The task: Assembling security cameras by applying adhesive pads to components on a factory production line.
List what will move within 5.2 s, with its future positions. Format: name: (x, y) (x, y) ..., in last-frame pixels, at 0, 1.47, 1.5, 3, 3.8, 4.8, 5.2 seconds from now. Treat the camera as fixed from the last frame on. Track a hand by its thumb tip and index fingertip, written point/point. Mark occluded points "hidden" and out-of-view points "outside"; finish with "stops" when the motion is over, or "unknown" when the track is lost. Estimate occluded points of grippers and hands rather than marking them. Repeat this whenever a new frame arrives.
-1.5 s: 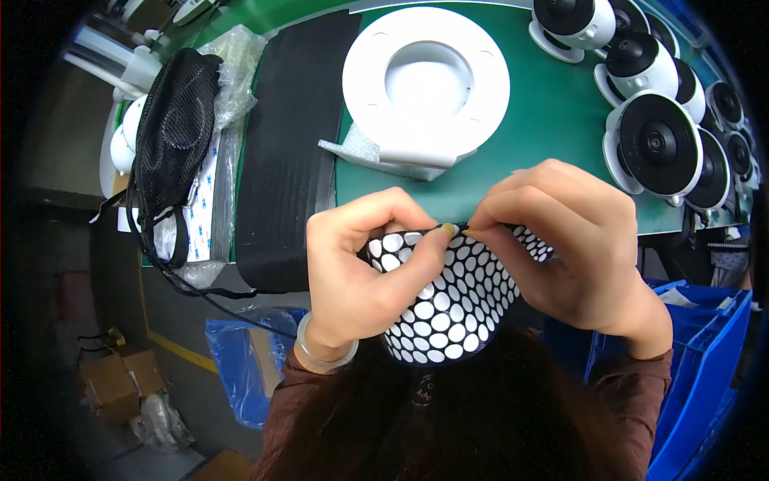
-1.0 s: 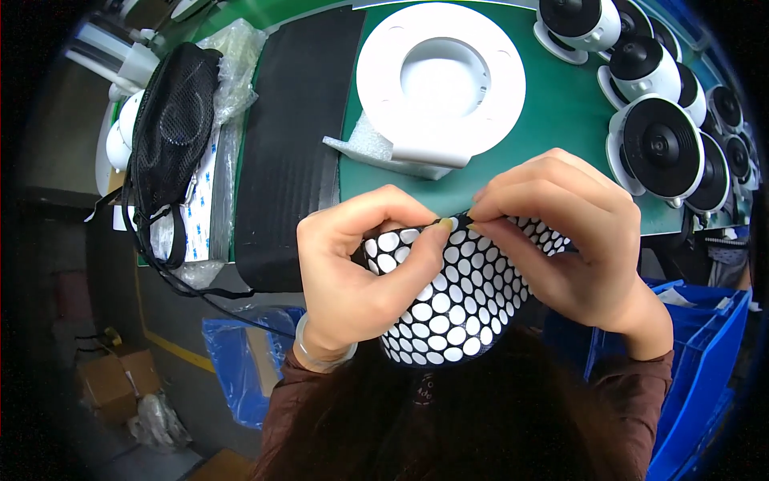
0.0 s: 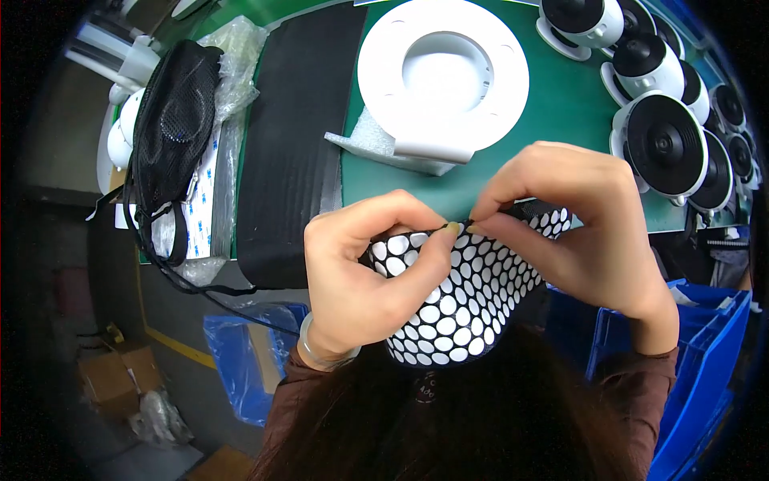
black sheet of white-backed adhesive dots: (460, 292) (458, 243) (456, 243) (468, 290) (503, 293) (504, 291) (482, 232)
white security camera with ring base: (442, 79) (458, 74) (457, 74) (465, 88) stops
round black adhesive pad: (466, 226) (444, 131) (444, 131) (426, 130) stops
round black adhesive pad: hidden hidden hidden hidden hidden (492, 234) (535, 138)
left hand: (443, 233)/(441, 229) (442, 163)/(434, 140) (443, 162)/(435, 139) (439, 247)/(434, 236) (468, 244)/(473, 241) (468, 245)/(474, 242) (441, 207)/(407, 170)
right hand: (500, 226)/(495, 210) (451, 113)/(458, 103) (451, 115)/(458, 105) (536, 249)/(523, 219) (531, 242)/(530, 224) (529, 232)/(531, 221) (560, 152)/(562, 144)

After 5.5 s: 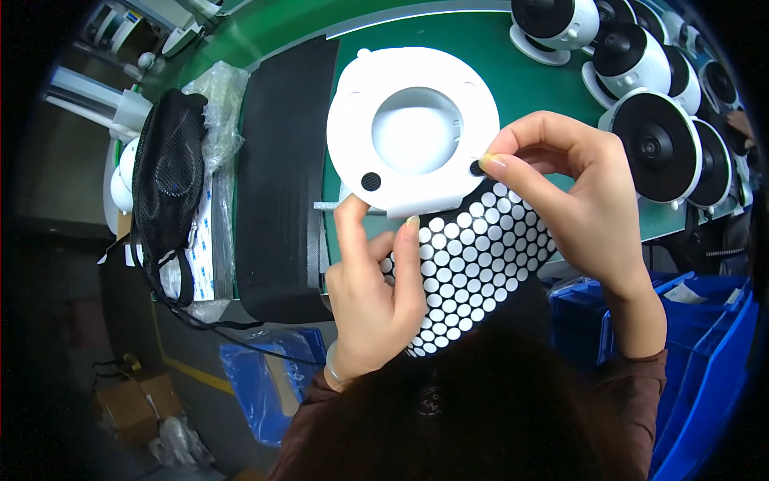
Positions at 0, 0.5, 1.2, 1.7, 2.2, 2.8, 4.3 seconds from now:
black sheet of white-backed adhesive dots: (466, 265) (463, 261) (458, 260) (466, 317) (476, 332) (473, 326) (448, 265)
round black adhesive pad: (478, 168) (476, 169) (462, 160) stops
round black adhesive pad: hidden hidden hidden hidden hidden (476, 270) (472, 102)
left hand: (407, 227)/(362, 185) (407, 227)/(370, 181) (416, 233)/(366, 193) (434, 290)/(434, 279) (452, 286)/(456, 283) (446, 279)/(449, 277) (419, 235)/(368, 189)
right hand: (492, 162)/(495, 155) (486, 163)/(490, 157) (499, 154)/(513, 127) (506, 279)/(498, 262) (510, 280)/(506, 274) (504, 272)/(502, 262) (480, 91)/(485, 90)

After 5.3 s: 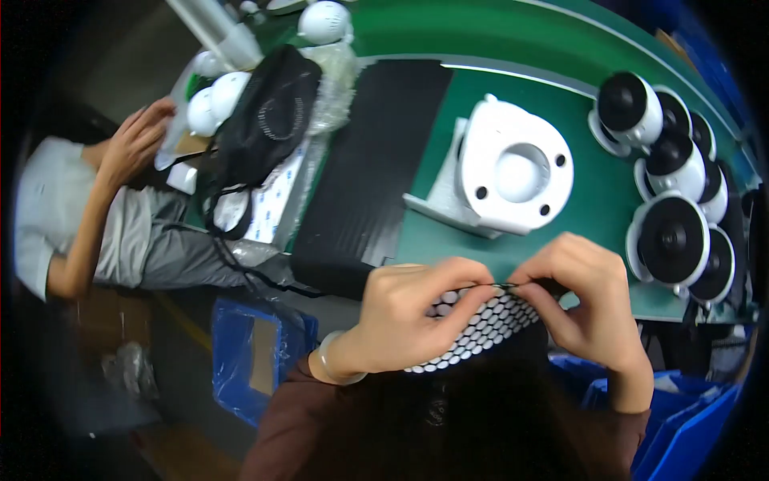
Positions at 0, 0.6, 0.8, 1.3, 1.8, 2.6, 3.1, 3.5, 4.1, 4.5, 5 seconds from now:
black sheet of white-backed adhesive dots: (475, 322) (506, 339) (501, 343) (497, 337) (494, 336) (471, 315) (477, 327) (498, 317) (470, 330) (467, 324) (484, 307)
white security camera with ring base: (324, 24) (324, 24) (324, 24) (324, 24) (324, 24) (324, 24) (324, 24) (324, 24) (498, 18) (525, 34) (578, 100)
left hand: (481, 291)/(482, 279) (504, 291)/(505, 289) (502, 292)/(501, 292) (498, 286)/(500, 283) (490, 284)/(492, 283) (463, 269)/(467, 259) (467, 271)/(467, 272) (487, 262)/(482, 263) (466, 285)/(464, 287) (467, 298)/(463, 289) (484, 281)/(478, 269)
right hand: (528, 288)/(524, 275) (543, 300)/(548, 291) (538, 301)/(547, 295) (534, 295)/(539, 286) (534, 295)/(537, 289) (522, 285)/(521, 267) (513, 292)/(513, 274) (535, 285)/(537, 260) (483, 15)/(528, 3) (512, 19)/(544, 17) (597, 148)/(592, 117)

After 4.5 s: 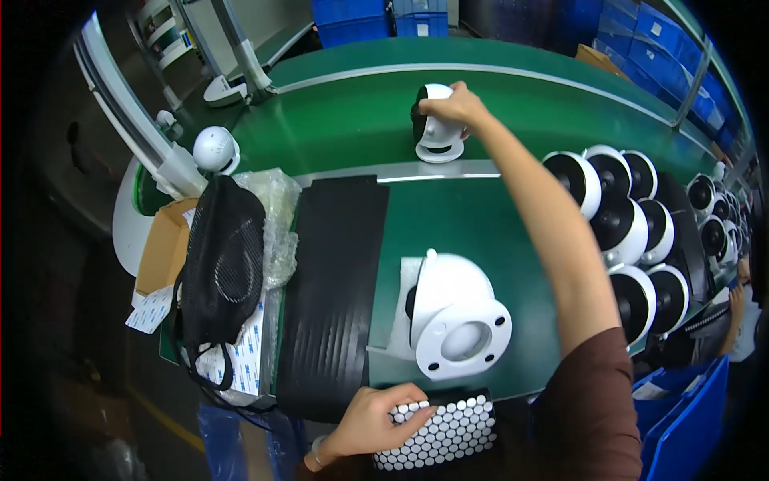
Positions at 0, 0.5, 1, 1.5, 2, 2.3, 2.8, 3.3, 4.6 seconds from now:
black sheet of white-backed adhesive dots: (435, 429) (443, 423) (460, 467) (483, 467) (497, 456) (493, 457) (480, 453) (483, 454) (462, 438)
white security camera with ring base: (439, 120) (501, 194) stops
round black adhesive pad: hidden hidden hidden hidden hidden hidden (486, 418) (497, 402) (452, 405)
left hand: (429, 411)/(424, 403) (438, 405)/(431, 397) (458, 441)/(457, 435) (471, 443)/(473, 441) (481, 436)/(487, 438) (476, 436)/(481, 438) (471, 428)/(472, 425) (475, 428)/(491, 408) (439, 403)/(444, 397)
right hand: (424, 111)/(456, 93) (515, 301)/(510, 276) (486, 436)/(487, 428) (508, 441)/(504, 439) (512, 437)/(507, 434) (510, 440)/(504, 434) (511, 422)/(503, 424) (517, 406)/(521, 405) (470, 405)/(468, 399)

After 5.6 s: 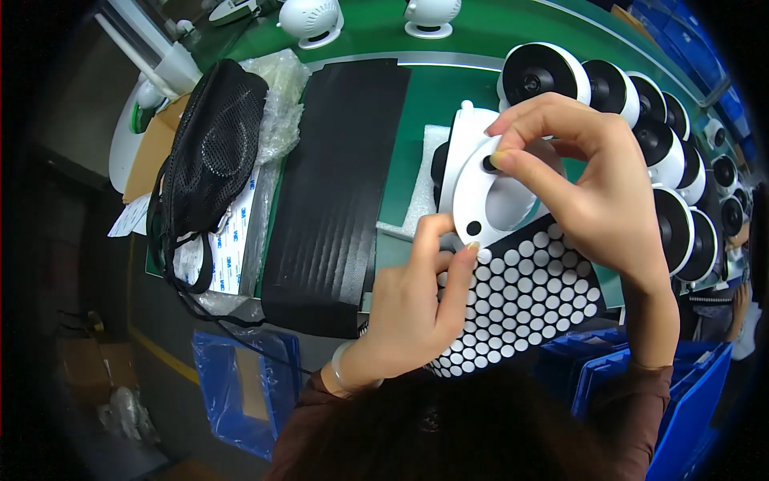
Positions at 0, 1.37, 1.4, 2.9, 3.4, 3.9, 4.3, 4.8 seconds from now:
black sheet of white-backed adhesive dots: (511, 301) (512, 307) (513, 306) (432, 339) (433, 330) (454, 300) (453, 298) (464, 339)
white security camera with ring base: (493, 178) (494, 182) (493, 181) (399, 6) stops
white security camera with ring base: (310, 19) (310, 19) (310, 19) outside outside (473, 149) (484, 151) (504, 165)
left hand: (467, 251)/(455, 225) (468, 253)/(461, 232) (468, 253)/(461, 233) (417, 305)/(418, 288) (417, 295)/(414, 286) (452, 254)/(430, 219) (452, 244)/(418, 205) (456, 307)/(453, 284)
right hand: (509, 156)/(512, 152) (507, 161)/(523, 161) (507, 158)/(524, 158) (416, 19)/outside outside (491, 96)/(486, 101) (495, 154)/(482, 87) (535, 275)/(532, 244)

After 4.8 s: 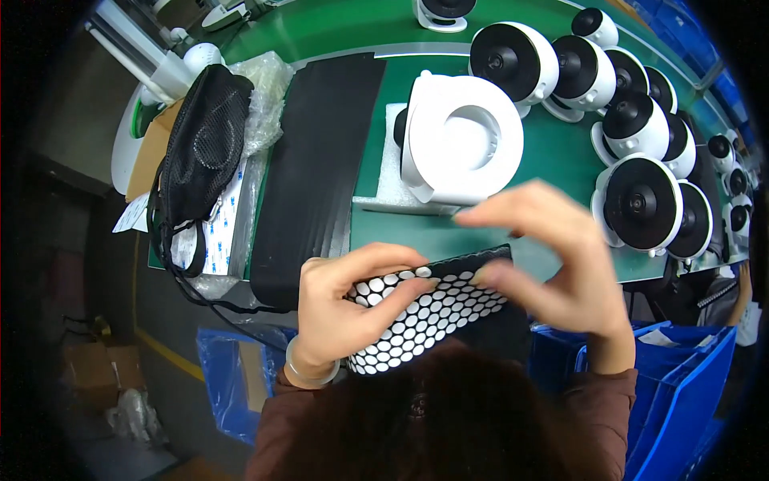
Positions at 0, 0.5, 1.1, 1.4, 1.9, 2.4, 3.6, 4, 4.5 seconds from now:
black sheet of white-backed adhesive dots: (427, 309) (456, 332) (455, 338) (454, 336) (455, 334) (449, 327) (448, 282) (446, 276) (447, 274)
round black adhesive pad: hidden hidden hidden hidden (467, 279) (461, 271) (440, 164) stops
left hand: (422, 278)/(417, 256) (457, 288)/(459, 282) (452, 291)/(450, 289) (449, 290)/(450, 287) (447, 284)/(447, 284) (441, 278)/(439, 277) (431, 210)/(417, 182) (436, 204)/(431, 181) (439, 203)/(430, 182)
right hand: (496, 242)/(489, 210) (503, 286)/(502, 274) (497, 290)/(495, 277) (495, 289)/(496, 277) (494, 284)/(495, 275) (487, 276)/(488, 263) (458, 158)/(461, 151) (454, 156)/(460, 150) (452, 159)/(461, 157)

